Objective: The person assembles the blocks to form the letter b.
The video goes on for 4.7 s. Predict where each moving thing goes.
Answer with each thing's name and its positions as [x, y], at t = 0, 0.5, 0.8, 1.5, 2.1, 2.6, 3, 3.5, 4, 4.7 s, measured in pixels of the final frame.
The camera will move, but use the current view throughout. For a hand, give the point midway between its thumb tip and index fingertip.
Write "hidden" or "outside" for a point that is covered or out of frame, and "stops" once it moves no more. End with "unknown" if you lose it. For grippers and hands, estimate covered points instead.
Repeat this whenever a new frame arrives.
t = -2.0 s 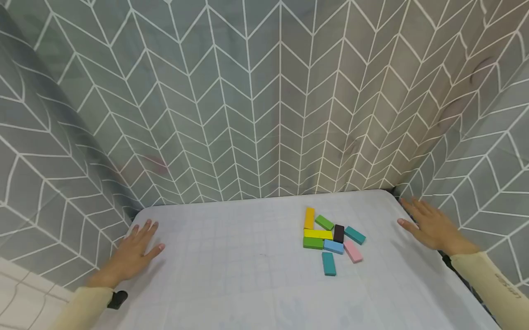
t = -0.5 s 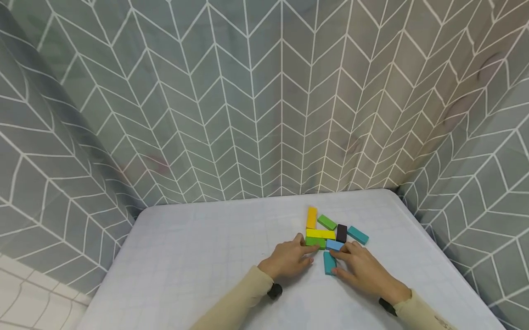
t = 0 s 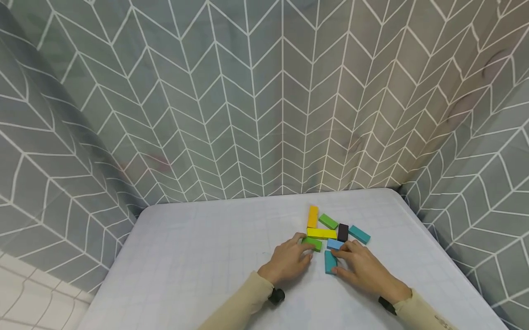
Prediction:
teal block: [331, 262] [329, 262] [321, 266] [315, 272] [302, 276] [288, 276] [283, 275] stops
green block: [312, 244] [307, 247] [305, 255] [302, 254] [289, 255] [281, 254] [278, 253] stops
left hand: [314, 255] [309, 256] [307, 255] [305, 254] [292, 258] [284, 258] [281, 257] stops
right hand: [331, 264] [330, 265] [322, 268] [315, 274] [302, 276] [288, 276] [283, 278] [281, 277] stops

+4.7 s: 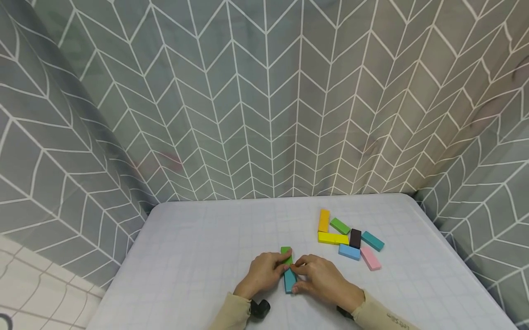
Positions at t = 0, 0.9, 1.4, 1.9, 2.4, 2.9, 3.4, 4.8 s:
orange block: [324, 221] [324, 221] [324, 221] [322, 220] [313, 220] [293, 222] [285, 230] [283, 234]
left hand: [290, 262] [289, 263] [285, 268] [289, 278] stops
right hand: [289, 282] [291, 278] [331, 224] [324, 222] [312, 220] [293, 223] [283, 232] [282, 238]

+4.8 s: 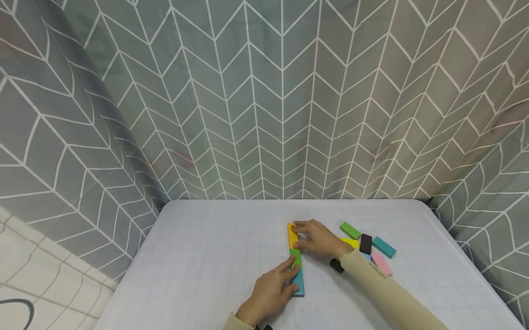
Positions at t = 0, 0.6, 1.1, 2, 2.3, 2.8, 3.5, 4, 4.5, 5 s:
yellow block: [350, 243] [350, 243] [340, 242] [323, 236] [324, 237] [315, 226] [306, 214] [297, 211] [295, 211] [290, 213]
right hand: [291, 240] [319, 234] [344, 245] [324, 235] [325, 239] [317, 228] [308, 216] [298, 212] [296, 211] [292, 215]

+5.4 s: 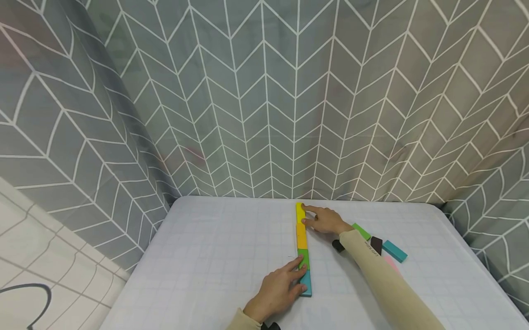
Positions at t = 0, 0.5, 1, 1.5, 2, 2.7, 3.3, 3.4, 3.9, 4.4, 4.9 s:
green block: [362, 231] [362, 231] [362, 231] [362, 231] [360, 231] [357, 232] [349, 235] [347, 235] [329, 236] [320, 234] [316, 234]
right hand: [301, 214] [301, 214] [300, 215] [303, 213] [343, 225] [352, 237] [351, 239] [349, 239] [331, 239] [322, 237] [318, 239]

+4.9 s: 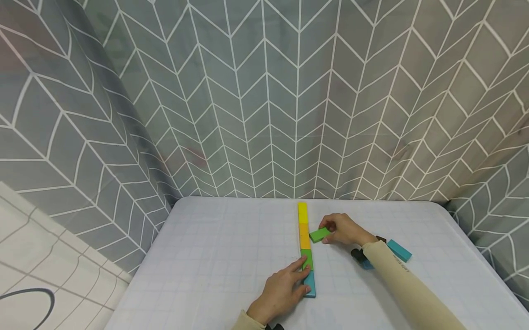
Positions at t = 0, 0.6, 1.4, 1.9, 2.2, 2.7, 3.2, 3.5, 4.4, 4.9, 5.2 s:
light blue block: [367, 265] [367, 265] [367, 265] [376, 265] [371, 263] [367, 251] [359, 245] [352, 242] [341, 237] stops
right hand: [321, 239] [321, 239] [355, 249] [369, 261] [366, 258] [358, 254] [357, 249] [353, 247] [341, 241] stops

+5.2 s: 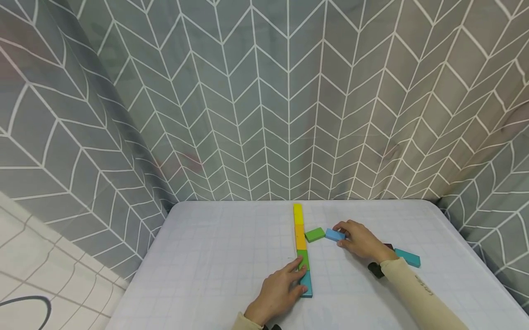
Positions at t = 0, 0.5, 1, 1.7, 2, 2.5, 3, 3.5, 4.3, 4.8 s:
dark brown block: [388, 247] [388, 247] [378, 249] [364, 255] [358, 256] [349, 254] stops
right hand: [336, 240] [375, 232] [383, 247] [365, 255] [357, 252] [350, 256] stops

